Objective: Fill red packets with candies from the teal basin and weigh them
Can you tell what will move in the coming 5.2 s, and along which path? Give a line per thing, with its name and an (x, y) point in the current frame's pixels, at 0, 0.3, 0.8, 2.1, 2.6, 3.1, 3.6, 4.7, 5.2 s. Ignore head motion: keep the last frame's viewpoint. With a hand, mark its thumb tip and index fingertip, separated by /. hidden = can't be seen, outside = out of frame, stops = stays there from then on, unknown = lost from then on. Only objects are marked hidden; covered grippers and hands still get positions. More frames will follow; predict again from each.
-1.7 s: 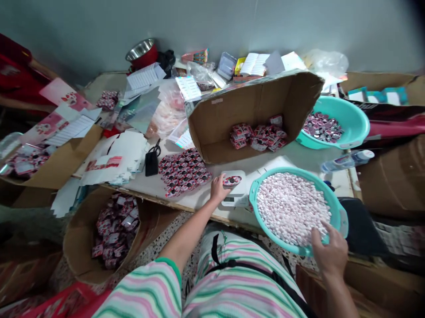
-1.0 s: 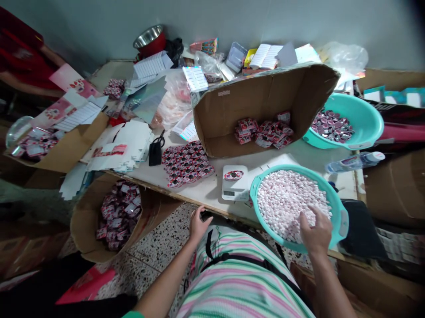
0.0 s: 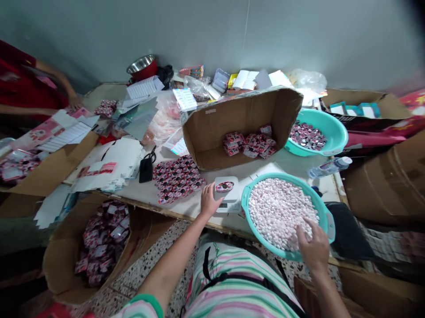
red candy packet: (224, 186) (225, 186) (269, 190) (224, 182) (225, 186) (225, 186) (225, 186) hidden hidden
left hand: (222, 198)/(216, 183) (224, 191)/(225, 184) (264, 189)/(276, 183) (227, 188)/(223, 180) (216, 206)/(207, 193) (179, 235)/(175, 228) (158, 234)/(158, 230) unknown
right hand: (299, 228)/(304, 219) (306, 235)/(311, 227) (304, 232)/(308, 225) (293, 230)/(296, 222) (288, 230)/(291, 222) (258, 218)/(261, 209) (237, 221)/(242, 213) unknown

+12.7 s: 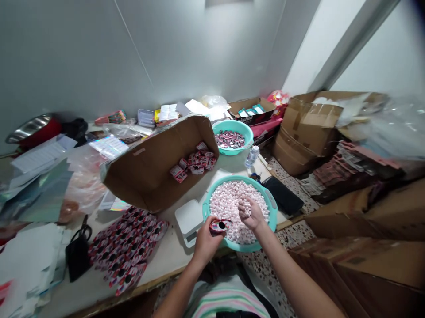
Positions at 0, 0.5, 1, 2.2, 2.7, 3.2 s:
red candy packet: (218, 227) (230, 221) (230, 219) (236, 217) (237, 218) (228, 220)
left hand: (225, 234)/(221, 223) (231, 230)/(233, 216) (232, 226)/(233, 213) (240, 223)/(238, 211) (243, 223)/(238, 212) (235, 227)/(224, 217)
right hand: (243, 197)/(244, 202) (240, 199)/(239, 203) (242, 199)/(239, 204) (243, 195)/(241, 200) (249, 193)/(247, 198) (260, 200)/(255, 206)

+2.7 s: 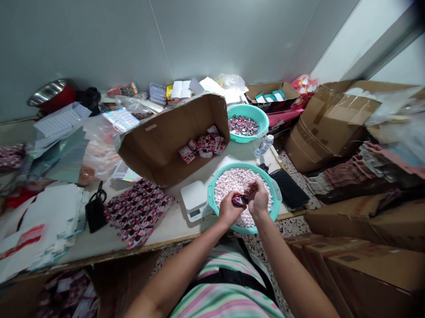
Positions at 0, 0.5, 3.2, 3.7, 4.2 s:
red candy packet: (240, 201) (231, 202) hidden hidden (193, 196)
left hand: (246, 206)/(242, 195) (237, 209)/(229, 198) unknown
right hand: (257, 179)/(254, 184) (266, 188)/(260, 192) unknown

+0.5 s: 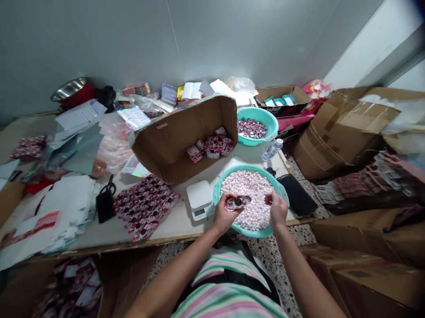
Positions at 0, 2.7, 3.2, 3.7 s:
red candy packet: (237, 202) hidden hidden (199, 195)

